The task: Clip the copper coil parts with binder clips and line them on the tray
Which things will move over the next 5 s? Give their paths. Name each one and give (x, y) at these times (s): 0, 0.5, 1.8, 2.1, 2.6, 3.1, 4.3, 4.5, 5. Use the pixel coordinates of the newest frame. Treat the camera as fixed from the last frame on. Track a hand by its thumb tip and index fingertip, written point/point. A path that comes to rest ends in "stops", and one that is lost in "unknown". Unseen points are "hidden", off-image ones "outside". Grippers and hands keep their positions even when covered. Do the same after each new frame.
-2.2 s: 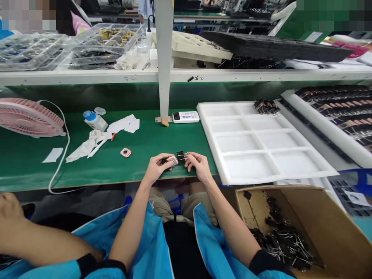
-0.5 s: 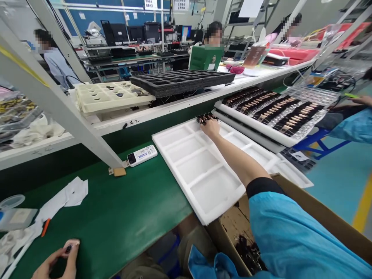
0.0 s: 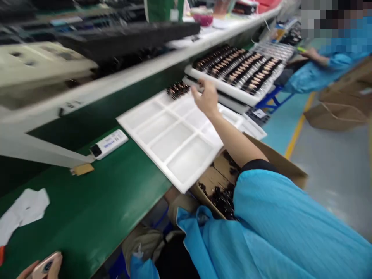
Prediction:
square copper coil part: hidden (122, 206) (117, 229) (109, 236) (114, 230) (107, 216) (123, 215) (116, 228) (114, 245)
black binder clip: hidden hidden (153, 222) (136, 210) (133, 212) (115, 219) (124, 223) (117, 234) (107, 246)
black binder clip: hidden hidden hidden hidden hidden hidden (218, 215) (162, 233) (129, 225)
right hand: (199, 92)/(202, 87) (242, 169)/(244, 168) (159, 218)/(159, 214) (141, 211)/(140, 202) (139, 212)/(137, 204) (215, 217)/(206, 214) (230, 214)/(224, 215) (172, 238)/(162, 222) (131, 224)/(131, 218)

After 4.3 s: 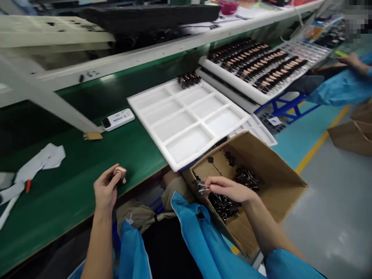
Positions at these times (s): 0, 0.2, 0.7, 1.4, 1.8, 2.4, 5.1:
square copper coil part: (120, 170) (116, 176) (116, 188) (115, 189) (155, 118) hidden hidden
square copper coil part: hidden hidden hidden hidden (19, 228) (19, 228) (95, 183)
black binder clip: (120, 179) (113, 186) (105, 193) (104, 194) (149, 114) (176, 82) hidden
black binder clip: (201, 188) (149, 190) (124, 182) (123, 185) (161, 122) hidden hidden
left hand: (122, 173)/(119, 165) (116, 179)/(116, 170) (116, 189)/(119, 179) (118, 190)/(122, 182) (94, 183)/(97, 176) (107, 179)/(108, 176) (104, 178)/(101, 174)
right hand: (211, 188)/(207, 190) (156, 191)/(152, 184) (125, 180)/(127, 179) (121, 185)/(121, 180) (159, 123)/(164, 122) (177, 86)/(181, 85) (74, 209)/(85, 192)

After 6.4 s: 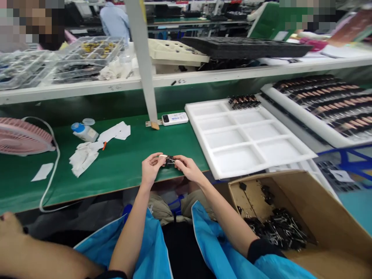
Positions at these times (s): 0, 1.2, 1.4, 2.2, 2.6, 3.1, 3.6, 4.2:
square copper coil part: (163, 158) (164, 150) (161, 151) (164, 158) (160, 161) (161, 163) (162, 163) (232, 102)
black binder clip: (170, 162) (163, 160) (161, 161) (156, 162) (152, 164) (154, 165) (154, 164) (231, 99)
black binder clip: hidden hidden hidden (189, 160) (172, 159) (168, 160) (168, 160) (234, 107)
left hand: (165, 158)/(162, 154) (168, 152)/(161, 148) (165, 152)/(157, 147) (165, 159)/(163, 155) (162, 162)/(161, 157) (164, 163)/(164, 157) (164, 164)/(164, 159) (163, 160)/(161, 157)
right hand: (173, 161)/(169, 160) (265, 194)/(266, 194) (273, 197)/(276, 201) (197, 161)/(191, 158) (175, 152)/(173, 154) (170, 152)/(170, 154) (171, 154)/(172, 156) (234, 106)/(234, 107)

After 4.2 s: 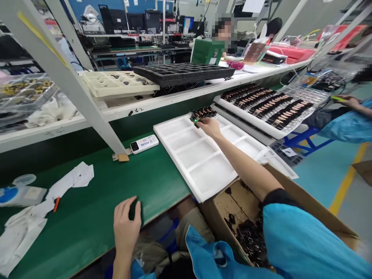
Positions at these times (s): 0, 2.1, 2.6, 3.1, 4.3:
square copper coil part: hidden (75, 219) (93, 210) (125, 203) (126, 203)
black binder clip: hidden hidden hidden (205, 195) (134, 201)
left hand: (138, 202)/(136, 197) (78, 216)/(79, 213) (97, 207)/(92, 202) (129, 203)/(125, 200) (129, 204)/(126, 195)

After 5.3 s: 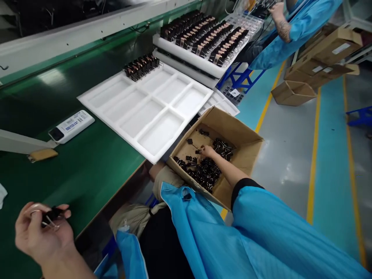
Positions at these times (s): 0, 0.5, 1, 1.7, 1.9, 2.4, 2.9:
square copper coil part: (40, 209) (57, 205) (65, 209) (78, 210) (79, 211) (104, 118) (122, 80)
black binder clip: (52, 215) (62, 217) (53, 226) (66, 222) (67, 221) (95, 118) (116, 79)
black binder clip: hidden (209, 138) (86, 194) (91, 199) (88, 202) (114, 117) hidden
left hand: (48, 207)/(37, 204) (57, 207)/(52, 201) (64, 213)/(67, 200) (78, 209)/(83, 198) (77, 209)/(83, 198) (38, 216)/(50, 200) (52, 208)/(58, 199)
right hand: (200, 152)/(201, 149) (208, 132)/(212, 140) (85, 196)/(95, 189) (88, 197)/(94, 192) (87, 198)/(93, 193) (115, 117)/(118, 116) (123, 85)/(126, 83)

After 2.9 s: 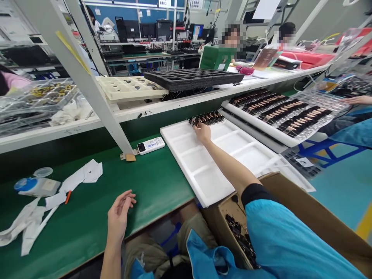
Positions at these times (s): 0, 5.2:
left hand: (129, 197)/(131, 191) (98, 200)/(92, 199)
right hand: (195, 126)/(197, 125) (231, 215)/(238, 210)

